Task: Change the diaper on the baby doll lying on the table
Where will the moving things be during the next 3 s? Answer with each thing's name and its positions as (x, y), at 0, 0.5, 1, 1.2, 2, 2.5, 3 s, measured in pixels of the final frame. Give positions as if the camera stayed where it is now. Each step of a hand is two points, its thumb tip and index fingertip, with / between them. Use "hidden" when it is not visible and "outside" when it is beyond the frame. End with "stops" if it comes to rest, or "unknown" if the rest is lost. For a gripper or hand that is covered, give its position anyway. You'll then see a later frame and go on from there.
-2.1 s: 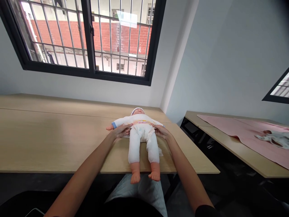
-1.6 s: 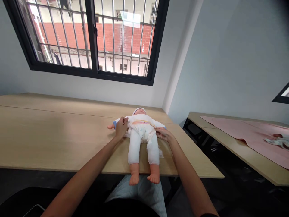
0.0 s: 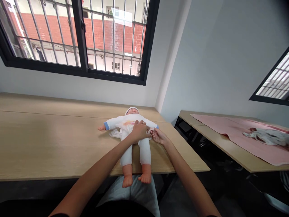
left hand: (151, 134)/(147, 133) (147, 129)/(145, 131) (147, 129)/(145, 131) (147, 129)/(145, 131) (147, 128)/(147, 130) (150, 133)/(147, 131) (153, 141)/(148, 139)
right hand: (152, 129)/(151, 130) (149, 137)/(150, 135) (149, 140)/(148, 135) (149, 136)/(150, 135) (153, 127)/(153, 127) (152, 125)/(153, 125) (145, 123)/(145, 123)

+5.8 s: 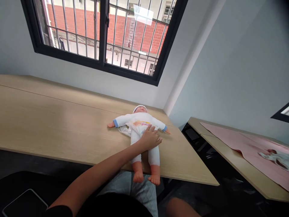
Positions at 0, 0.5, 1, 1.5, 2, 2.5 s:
left hand: (162, 139)/(157, 138) (136, 118)/(137, 119) (127, 131)/(124, 132) (128, 133)/(126, 129) (125, 132)/(122, 132) (132, 126)/(131, 127)

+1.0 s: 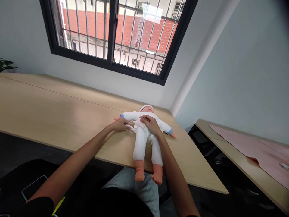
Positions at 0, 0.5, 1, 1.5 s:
left hand: (132, 129)/(128, 129) (133, 130)/(130, 126) (130, 129)/(127, 129) (136, 124)/(135, 124)
right hand: (143, 119)/(140, 118) (143, 120)/(140, 119) (140, 123)/(137, 124) (137, 127)/(136, 122)

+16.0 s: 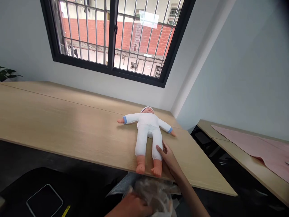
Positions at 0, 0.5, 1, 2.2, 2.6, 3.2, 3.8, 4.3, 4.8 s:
baby doll in white outfit: (148, 129) (150, 129) (150, 129) (149, 128) (148, 128) (150, 126) (151, 122) (155, 116) (153, 113)
white diaper with orange print: (154, 196) (170, 198) (165, 200) (196, 174) (220, 153) (180, 156) (175, 156) (147, 152) hidden
left hand: outside outside/(161, 213) (167, 214)/(157, 197) (139, 146)/(157, 148) (138, 145)/(155, 148) (139, 138)/(156, 144) (145, 122)/(155, 131) (157, 101)/(163, 110) (156, 94)/(161, 104)

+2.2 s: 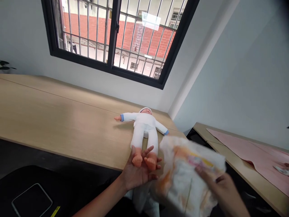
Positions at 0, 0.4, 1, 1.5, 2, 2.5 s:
baby doll in white outfit: (145, 128) (144, 128) (146, 126) (148, 122) (151, 117) (150, 113)
white diaper with orange print: (189, 176) (213, 155) (174, 158) (170, 157) (142, 153) hidden
left hand: (134, 146)/(152, 148) (133, 145)/(150, 148) (134, 138)/(151, 145) (141, 121)/(151, 131) (154, 101)/(160, 111) (154, 95)/(158, 104)
right hand: (196, 169)/(194, 167) (193, 161)/(190, 149) (184, 166)/(184, 162) (156, 157)/(163, 147) (136, 154)/(139, 135) unknown

